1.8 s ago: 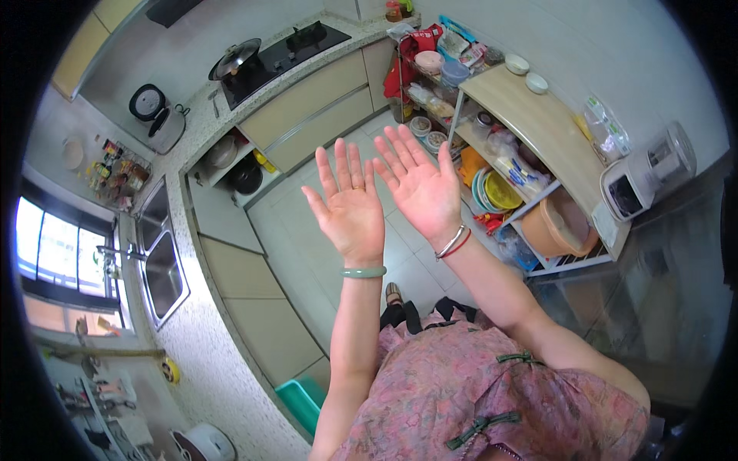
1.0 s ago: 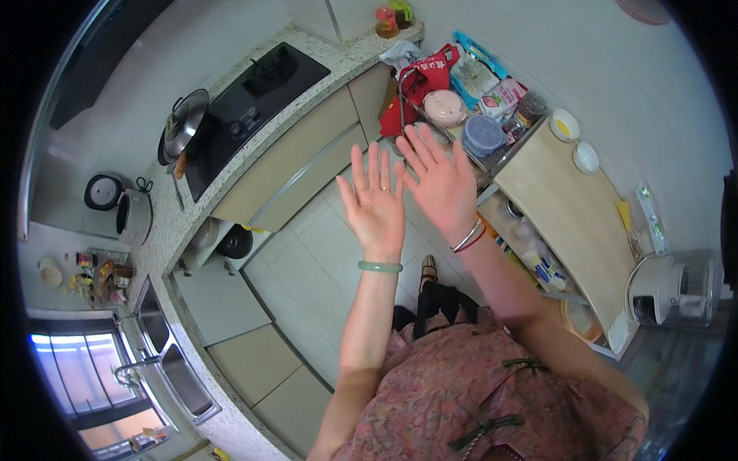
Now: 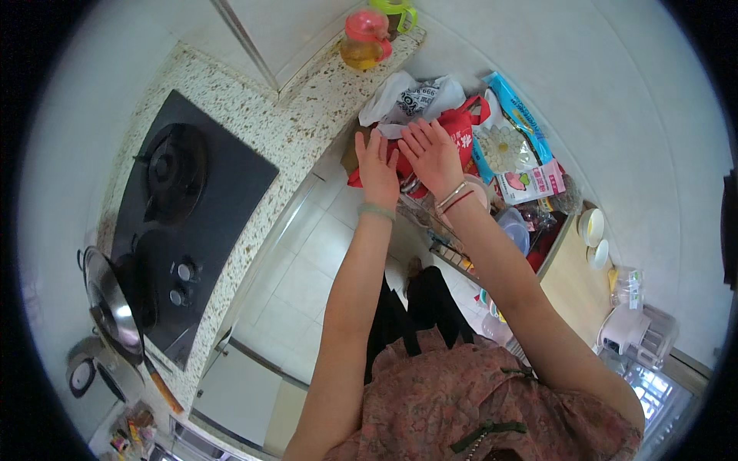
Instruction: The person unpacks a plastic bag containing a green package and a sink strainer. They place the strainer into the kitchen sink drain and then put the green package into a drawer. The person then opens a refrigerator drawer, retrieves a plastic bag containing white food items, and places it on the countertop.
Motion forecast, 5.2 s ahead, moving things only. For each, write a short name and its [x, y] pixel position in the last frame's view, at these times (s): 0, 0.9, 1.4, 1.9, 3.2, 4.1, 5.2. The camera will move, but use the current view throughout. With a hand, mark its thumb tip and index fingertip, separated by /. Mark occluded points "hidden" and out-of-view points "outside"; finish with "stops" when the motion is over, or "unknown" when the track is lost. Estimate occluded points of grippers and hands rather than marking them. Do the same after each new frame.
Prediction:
white printed plastic bag: [413, 99] [426, 107] [401, 136] [374, 215] [335, 278] [306, 398] outside
left hand: [371, 134]/[363, 130] [402, 144]/[377, 108] [354, 191]/[353, 181] [376, 239]/[375, 236] [311, 307]/[305, 297] [319, 411]/[328, 401] outside
right hand: [435, 121]/[418, 120] [451, 102]/[448, 97] [493, 130]/[490, 122] [412, 159]/[420, 135] [364, 235]/[351, 234] [324, 426]/[318, 428] outside

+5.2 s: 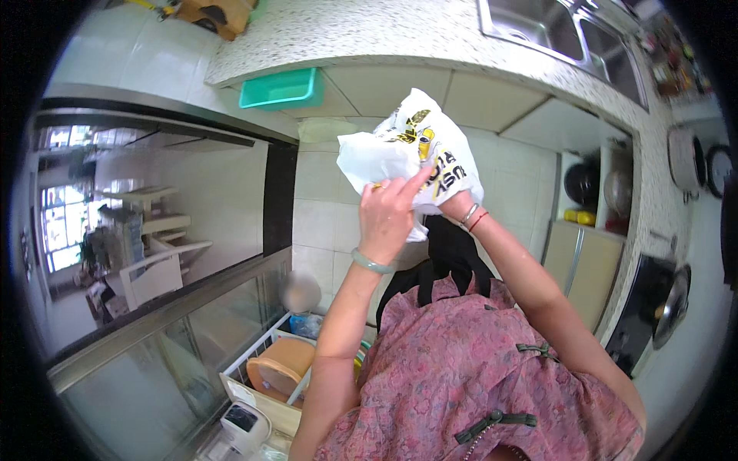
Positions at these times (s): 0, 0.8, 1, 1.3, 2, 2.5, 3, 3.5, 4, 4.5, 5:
white printed plastic bag: [415, 150] [251, 95] [254, 98] [258, 92] [289, 107] [292, 111] [291, 109] [276, 102] [282, 100] [288, 101] [281, 95]
left hand: [404, 199]/[430, 170] [224, 79]/[231, 66] [230, 74]/[238, 62] [225, 68]/[228, 54] [278, 98]/[281, 97] [295, 109]/[300, 103] [280, 118]/[285, 113] [248, 126]/[242, 116] [248, 98]/[253, 100] [254, 93]/[260, 93] [255, 97]/[258, 95]
right hand: [421, 186]/[421, 169] [262, 104]/[263, 90] [265, 103]/[268, 99] [264, 100]/[272, 95] [284, 104]/[289, 98] [280, 112]/[287, 108] [313, 114]/[322, 109] [310, 98]/[319, 87] [319, 85]/[324, 82] [330, 81]/[330, 82] [323, 78]/[325, 77]

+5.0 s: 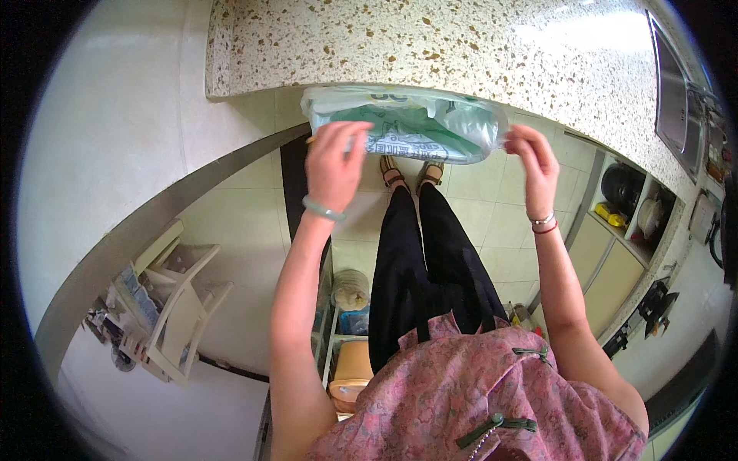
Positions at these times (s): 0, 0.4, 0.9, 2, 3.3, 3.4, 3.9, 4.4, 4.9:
white printed plastic bag: [404, 124] [410, 122] [404, 123] [398, 123] [399, 123] [400, 123] [396, 124] [380, 157] [329, 187]
teal hanging trash bin: [404, 124] [404, 124] [404, 124] [404, 124] [404, 124] [404, 124] [398, 120] [392, 130] [351, 163]
beige cabinet door: hidden hidden hidden hidden hidden hidden hidden [319, 89] [297, 103]
left hand: [362, 135]/[362, 127] [396, 99]/[388, 90] [390, 107]/[386, 88] [357, 100]/[351, 95] [348, 97]/[346, 86] [349, 95]/[348, 84] [443, 163]/[439, 142] [425, 195]/[420, 193] [422, 201]/[375, 176]
right hand: [519, 142]/[510, 128] [446, 106]/[448, 101] [403, 95]/[409, 87] [434, 118]/[427, 98] [413, 111]/[406, 99] [412, 105]/[408, 93] [497, 128]/[502, 113] [471, 149]/[477, 124] [451, 198]/[437, 186]

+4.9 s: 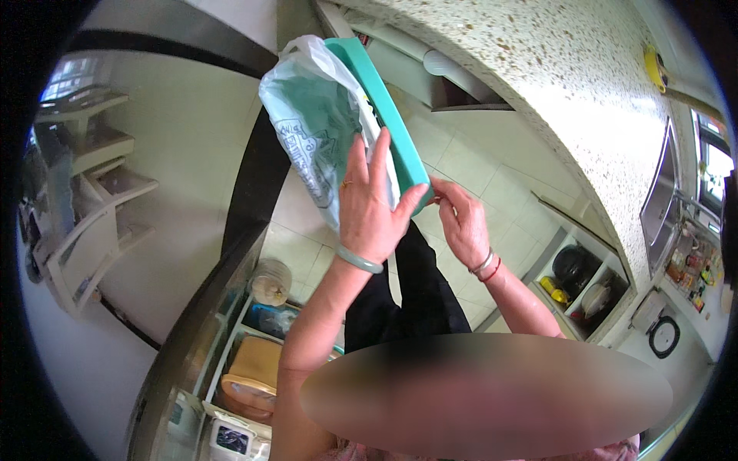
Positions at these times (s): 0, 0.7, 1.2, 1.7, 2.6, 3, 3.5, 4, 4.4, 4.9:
white printed plastic bag: [319, 127] [292, 151] [289, 137] [289, 137] [289, 137] [289, 137] [322, 144] [371, 117] [407, 114] [384, 90]
teal hanging trash bin: [352, 118] [328, 141] [324, 135] [324, 135] [324, 135] [324, 135] [350, 129] [394, 100] [451, 101] [421, 89]
beige cabinet door: [337, 25] [333, 37] [330, 27] [330, 27] [330, 27] [330, 27] [355, 16] [469, 71] [613, 137] hidden
green and white package: hidden [350, 17] [350, 17] [368, 26] [398, 44] [435, 75] [572, 170] [693, 314] [698, 328] [710, 308]
left hand: [419, 186]/[383, 133] [421, 161]/[401, 125] [373, 67]/[372, 54] [355, 50]/[379, 31] [364, 59]/[373, 52] [391, 112]/[388, 106] [429, 229]/[437, 206] [455, 187]/[478, 151] [554, 234]/[568, 167] [687, 204]/[648, 169]
right hand: [444, 200]/[433, 181] [408, 188]/[389, 181] [409, 177]/[391, 184] [428, 14]/[415, 17] [450, 79]/[451, 68] [474, 146]/[476, 144] [531, 223]/[522, 217] [594, 285]/[586, 267] [619, 285]/[615, 272] [639, 293]/[636, 296]

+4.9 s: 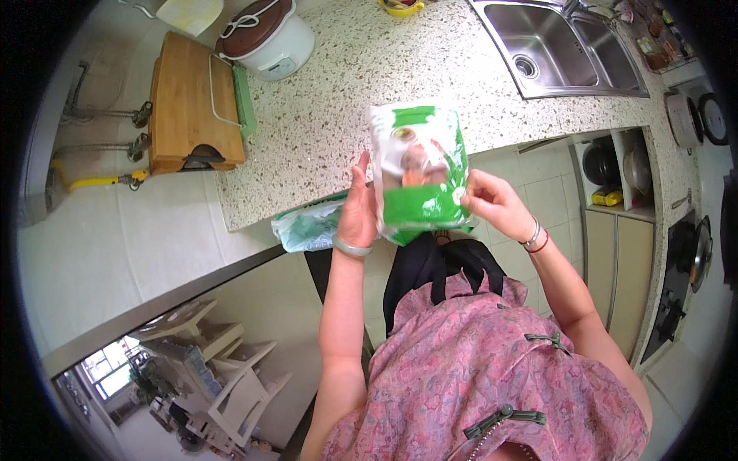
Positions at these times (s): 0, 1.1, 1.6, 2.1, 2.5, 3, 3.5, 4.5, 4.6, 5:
green and white package: [420, 171] [424, 80] [457, 59] [457, 72] [458, 71] [460, 71] [460, 72] [448, 67] stops
white mesh sink strainer: hidden hidden hidden hidden hidden hidden [464, 87] [482, 59] [483, 58] [456, 63]
left hand: [354, 168]/[378, 150] [415, 135]/[398, 105] [437, 111]/[435, 77] [426, 118]/[442, 94] [431, 116]/[445, 93] [434, 118]/[445, 92] [437, 118]/[443, 93] [424, 106]/[427, 84] [420, 105]/[423, 82] [426, 106]/[430, 74]
right hand: [465, 200]/[471, 201] [472, 74]/[471, 66] [479, 94]/[481, 86] [477, 97]/[480, 108] [477, 100]/[473, 99] [471, 97]/[473, 93] [470, 94]/[474, 90] [504, 50]/[499, 53] [509, 48]/[502, 50] [478, 56]/[473, 60]

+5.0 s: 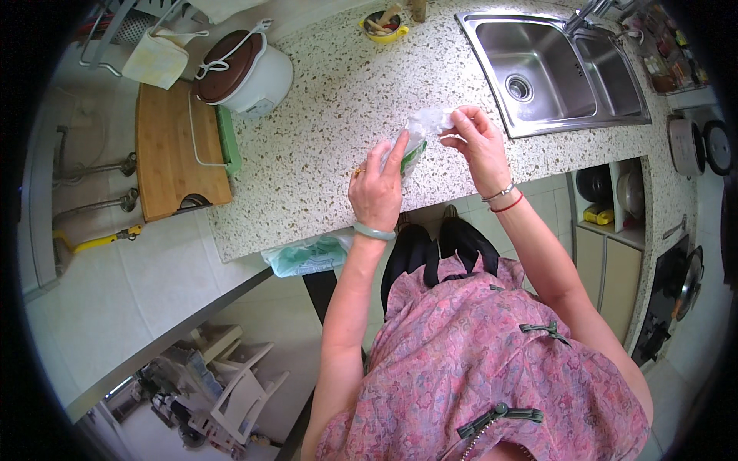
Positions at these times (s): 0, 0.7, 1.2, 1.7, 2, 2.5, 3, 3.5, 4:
green and white package: [408, 153] [406, 155] [409, 158] [410, 160] [416, 156] [414, 162] [413, 165] [411, 159] [397, 169]
white mesh sink strainer: [431, 121] [472, 110] [430, 144] [431, 142] [445, 138] [438, 146] [448, 136] [442, 139] [436, 143]
left hand: [399, 166]/[402, 136] [395, 164]/[401, 154] [407, 168]/[406, 158] [410, 172]/[413, 164] [409, 171]/[424, 154] [410, 166]/[404, 156] [392, 160]/[386, 154] [396, 168]/[400, 151] [385, 170]/[384, 157]
right hand: [457, 113]/[451, 116] [480, 94]/[470, 94] [420, 155]/[426, 146] [423, 145]/[428, 140] [432, 141]/[435, 138] [427, 158]/[426, 141] [426, 142]/[426, 136] [434, 139]/[433, 132] [417, 152]/[411, 135]

